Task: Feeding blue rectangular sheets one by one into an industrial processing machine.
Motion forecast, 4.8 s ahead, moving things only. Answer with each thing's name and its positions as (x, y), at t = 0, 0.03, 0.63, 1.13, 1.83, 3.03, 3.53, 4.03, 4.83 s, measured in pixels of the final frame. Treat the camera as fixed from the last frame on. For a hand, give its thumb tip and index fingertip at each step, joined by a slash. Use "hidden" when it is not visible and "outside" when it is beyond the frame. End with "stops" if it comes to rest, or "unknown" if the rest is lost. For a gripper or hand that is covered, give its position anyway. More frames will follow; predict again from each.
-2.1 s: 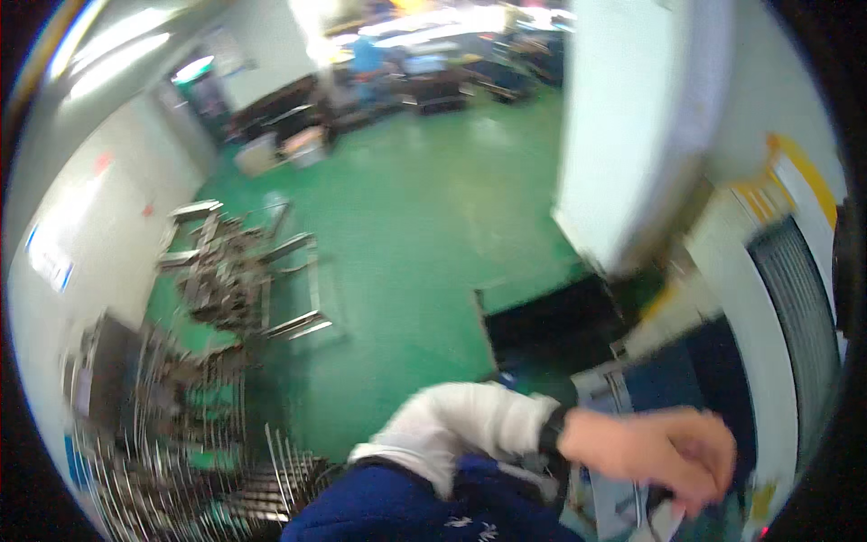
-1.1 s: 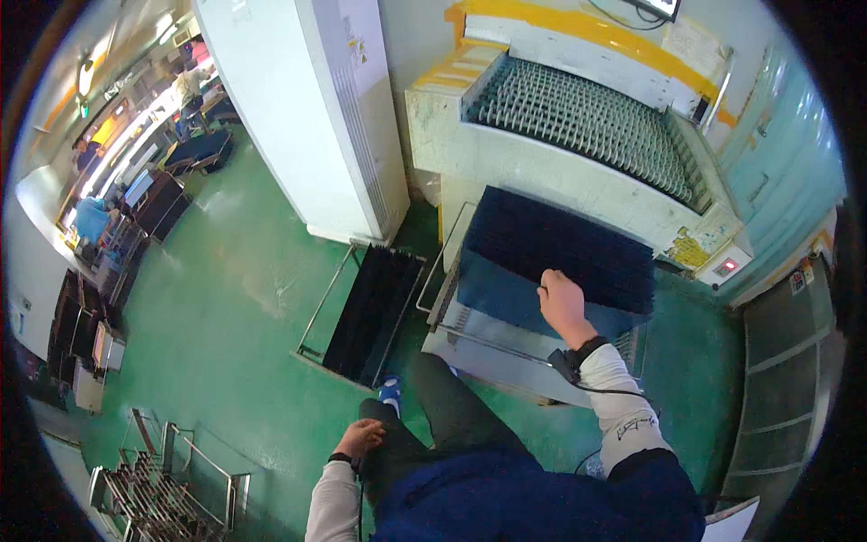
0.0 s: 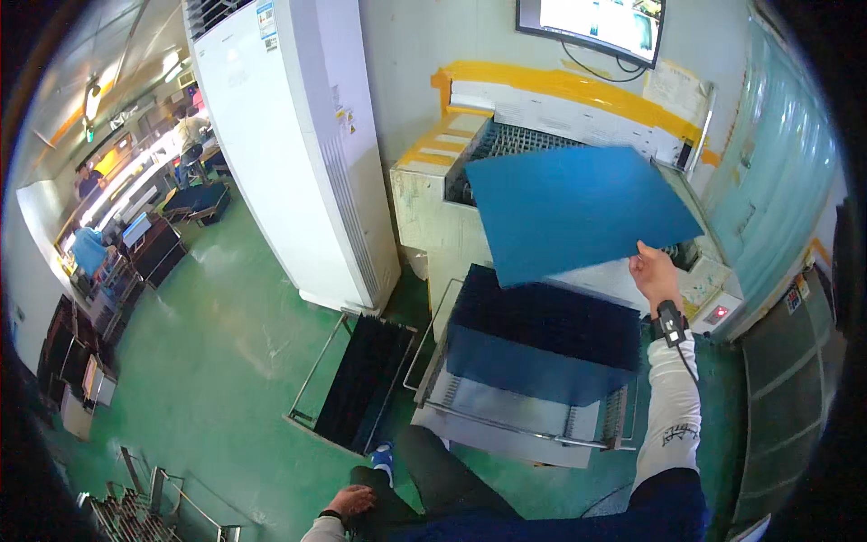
blue rectangular sheet: (580, 213) (578, 208) (566, 176) (558, 168) stops
blue rectangular sheet: (535, 370) (535, 370) (535, 370) (535, 370) (535, 370) (519, 363) (560, 294) (587, 231) (577, 214)
right hand: (644, 242)/(645, 250) (639, 238)/(642, 248) (603, 203)/(600, 207) (575, 208)/(565, 209) (550, 356)/(549, 344) (542, 356)/(551, 352) (637, 280)/(637, 269) (646, 262)/(644, 263) (607, 243)/(603, 250)

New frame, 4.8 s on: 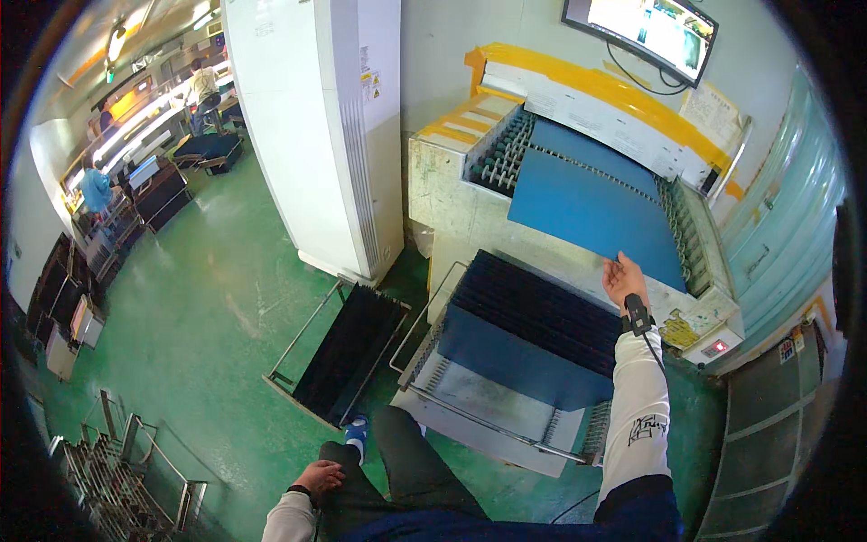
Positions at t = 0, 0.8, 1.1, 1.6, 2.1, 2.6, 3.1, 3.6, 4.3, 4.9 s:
blue rectangular sheet: (596, 217) (590, 191) stops
left hand: (337, 465)/(339, 468) (340, 462)/(341, 463) (337, 464)/(340, 465) (339, 463)/(342, 464) (337, 462)/(338, 462) (305, 438)/(306, 438) (289, 387)/(297, 388) (293, 378)/(303, 378) (345, 356)/(352, 359) (340, 357)/(346, 358)
right hand: (621, 252)/(615, 259) (554, 337)/(554, 333) (537, 354)/(539, 345) (539, 362)/(546, 352) (538, 351)/(546, 332) (533, 351)/(543, 332) (530, 352)/(540, 343) (534, 356)/(545, 341) (532, 361)/(546, 351) (536, 358)/(552, 341)

